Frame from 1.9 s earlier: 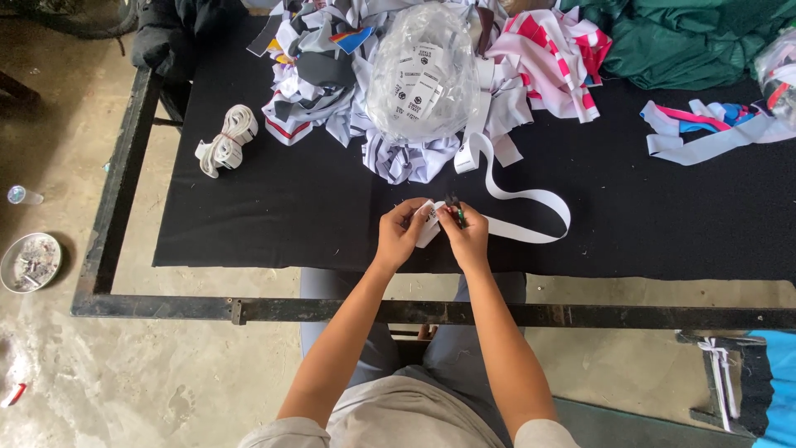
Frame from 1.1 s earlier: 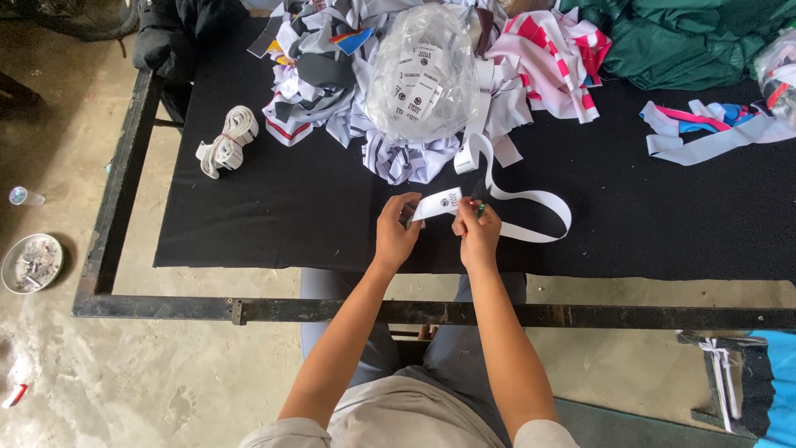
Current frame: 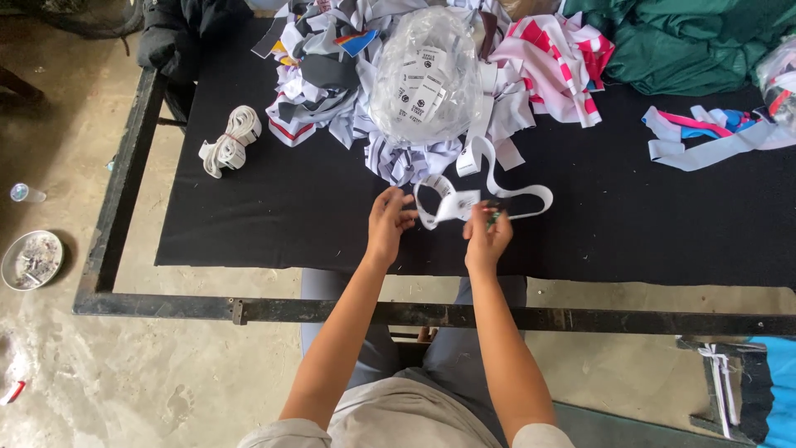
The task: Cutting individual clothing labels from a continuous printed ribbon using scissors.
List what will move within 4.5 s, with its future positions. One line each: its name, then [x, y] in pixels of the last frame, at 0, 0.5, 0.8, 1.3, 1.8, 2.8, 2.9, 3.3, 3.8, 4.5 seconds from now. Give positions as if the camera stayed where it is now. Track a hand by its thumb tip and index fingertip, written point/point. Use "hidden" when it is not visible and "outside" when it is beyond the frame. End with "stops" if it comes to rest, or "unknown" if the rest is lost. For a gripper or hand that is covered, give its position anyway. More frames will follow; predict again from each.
white printed label ribbon: [465, 203] [479, 217] [489, 229] [482, 222] [457, 213] [422, 194] [422, 195] [422, 199] [437, 206] [436, 206]
small thread snip scissors: [494, 214] [437, 241] [455, 231] [453, 212] [481, 213] [453, 222] [449, 222] [445, 221] [468, 214] [468, 218]
left hand: [399, 193]/[396, 188] [423, 215]/[409, 182] [425, 221]/[428, 216] [411, 216]/[421, 220] [443, 235]/[448, 243] [429, 207]/[426, 222] [429, 215]/[427, 224] [432, 211]/[426, 221] [441, 223]/[438, 215] [434, 217]/[434, 223]
right hand: [477, 205]/[476, 209] [427, 261]/[437, 264] [442, 245]/[446, 247] [433, 216]/[429, 210] [462, 203]/[481, 184] [435, 217]/[463, 177] [429, 223]/[454, 183] [428, 227]/[443, 188] [445, 211]/[462, 192] [444, 216]/[450, 197]

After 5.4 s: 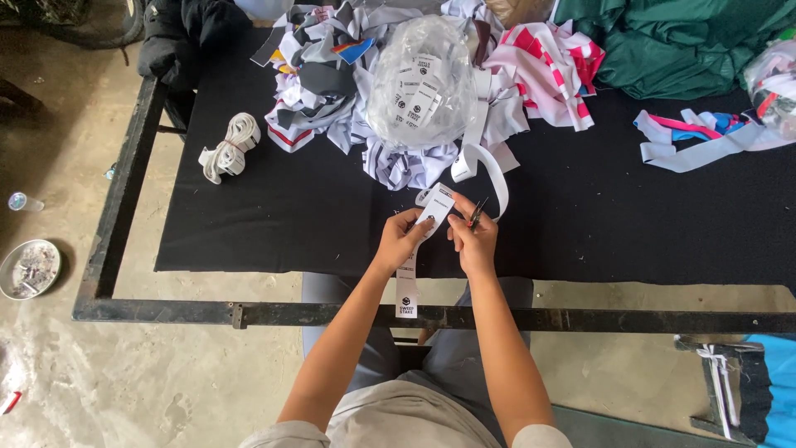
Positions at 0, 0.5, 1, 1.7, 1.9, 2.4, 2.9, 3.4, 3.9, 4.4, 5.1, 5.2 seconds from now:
white printed label ribbon: [438, 205] [455, 199] [476, 199] [455, 195] [453, 196] [452, 193] [450, 207] [506, 189] [475, 202] [473, 201] [467, 194] [475, 199]
small thread snip scissors: [476, 214] [497, 212] [520, 215] [452, 226] [452, 226] [487, 218] [485, 210] [600, 196] [428, 252] [440, 249] [501, 219] [512, 214]
left hand: [432, 221]/[434, 225] [432, 222]/[435, 223] [433, 224]/[438, 224] [410, 204]/[414, 205] [430, 217]/[427, 219] [433, 215]/[432, 221] [433, 223]/[430, 216] [365, 191]/[373, 193] [427, 227]/[434, 198] [427, 217]/[429, 197] [419, 213]/[421, 222] [423, 220]/[423, 228]
right hand: [451, 217]/[459, 194] [469, 212]/[482, 189] [500, 208]/[515, 189] [434, 223]/[438, 196] [434, 223]/[436, 200] [466, 212]/[462, 189] [468, 210]/[452, 188] [579, 185]/[582, 157] [426, 235]/[418, 219] [431, 232]/[431, 206] [471, 216]/[478, 188] [492, 209]/[504, 183]

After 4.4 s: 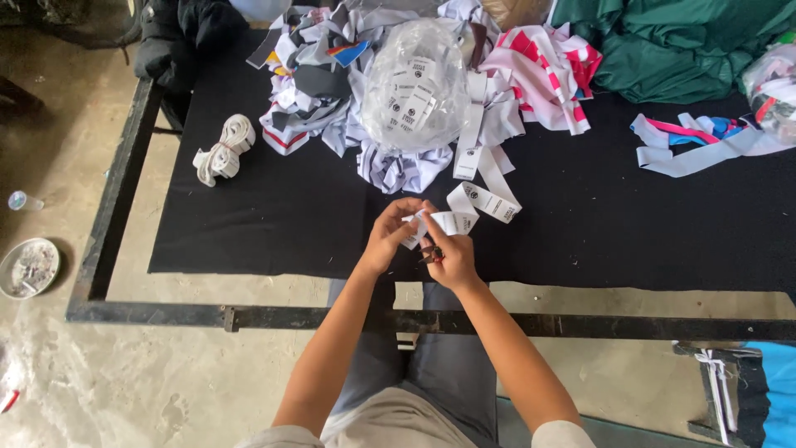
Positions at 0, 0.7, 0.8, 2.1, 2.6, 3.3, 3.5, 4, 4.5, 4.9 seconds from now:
white printed label ribbon: [463, 205] [458, 199] [466, 203] [439, 200] [456, 208] [448, 211] [446, 211] [442, 209] [443, 204] [432, 209]
small thread snip scissors: [429, 254] [492, 223] [503, 218] [456, 227] [504, 211] [536, 218] [509, 213] [489, 216] [493, 214] [473, 219]
left hand: [418, 221]/[420, 201] [410, 217]/[412, 226] [414, 224]/[414, 232] [424, 229]/[425, 200] [411, 229]/[419, 215] [332, 195]/[333, 193] [361, 196]/[364, 195] [400, 209]/[392, 219] [434, 238]/[434, 227] [454, 273]/[450, 213]
right hand: [420, 236]/[420, 211] [462, 220]/[469, 192] [483, 214]/[496, 187] [444, 222]/[437, 199] [486, 205]/[476, 183] [521, 208]/[525, 189] [492, 211]/[496, 188] [467, 217]/[466, 191] [473, 216]/[479, 182] [467, 228]/[451, 189]

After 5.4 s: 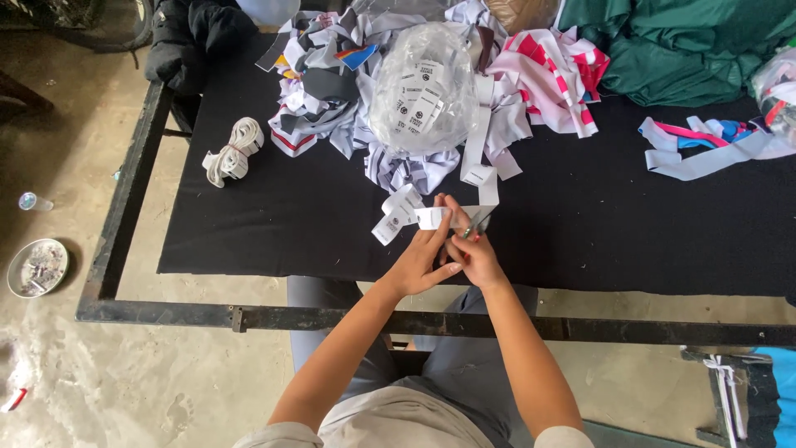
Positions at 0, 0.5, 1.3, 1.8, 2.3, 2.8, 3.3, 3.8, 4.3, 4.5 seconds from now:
white printed label ribbon: [433, 218] [453, 209] [442, 210] [421, 225] [437, 212] [436, 229] [447, 217] [465, 207] [464, 226] [463, 224]
small thread snip scissors: [473, 227] [538, 222] [461, 234] [498, 221] [479, 225] [472, 230] [524, 230] [577, 229] [544, 227] [500, 234]
left hand: [458, 266]/[447, 215] [416, 227]/[393, 183] [454, 270]/[446, 216] [416, 232]/[404, 185] [449, 263]/[447, 209] [361, 212]/[382, 183] [313, 212]/[345, 183] [324, 208]/[354, 181] [377, 206]/[377, 186] [410, 217]/[401, 191]
right hand: [455, 235]/[451, 197] [520, 205]/[510, 197] [444, 235]/[444, 212] [467, 223]/[463, 223] [446, 232]/[446, 225] [459, 241]/[454, 242] [497, 227]/[492, 224] [551, 224]/[551, 218] [532, 210]/[548, 208] [487, 214]/[496, 210]

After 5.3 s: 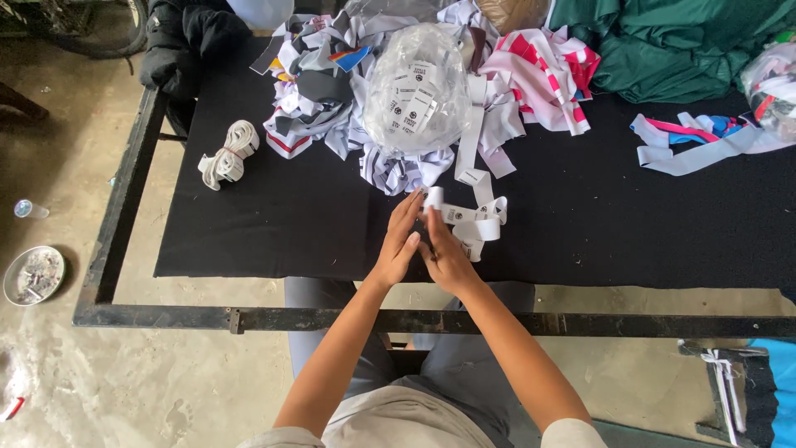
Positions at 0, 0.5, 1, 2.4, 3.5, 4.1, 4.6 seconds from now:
white printed label ribbon: [464, 218] [468, 202] [458, 222] [471, 226] [440, 208] [454, 215] [428, 211]
small thread snip scissors: [477, 235] [466, 237] [504, 231] hidden [453, 241] [510, 224] [444, 246]
left hand: [417, 236]/[422, 196] [410, 227]/[414, 192] [388, 209]/[343, 193] [407, 218]/[407, 221] [439, 246]/[438, 236] [435, 242]/[433, 233] [417, 218]/[411, 211]
right hand: [417, 242]/[426, 205] [451, 226]/[482, 194] [487, 217]/[516, 191] [499, 211]/[506, 194] [438, 233]/[441, 230] [496, 208]/[510, 200] [423, 238]/[434, 247]

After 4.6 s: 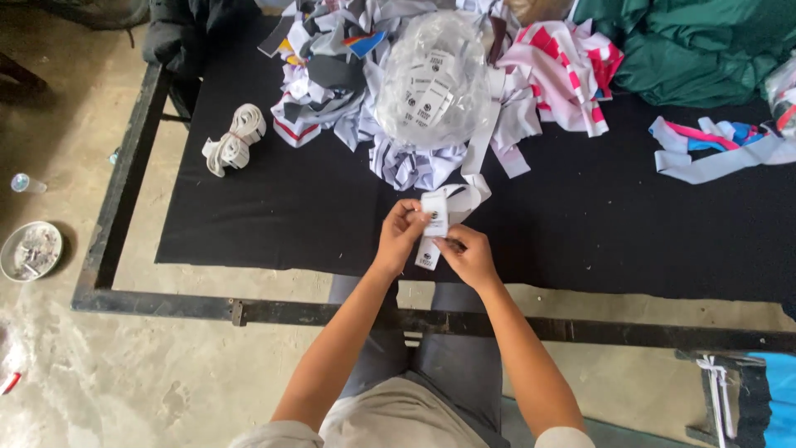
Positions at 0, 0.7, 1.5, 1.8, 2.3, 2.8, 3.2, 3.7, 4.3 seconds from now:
small thread snip scissors: [455, 245] [460, 227] hidden hidden hidden hidden hidden hidden hidden
left hand: [429, 216]/[422, 207] [434, 225]/[433, 205] [442, 237]/[444, 218] [446, 239]/[452, 220] stops
right hand: [434, 236]/[444, 246] [455, 233]/[462, 217] [461, 220]/[461, 233] [457, 220]/[458, 237] stops

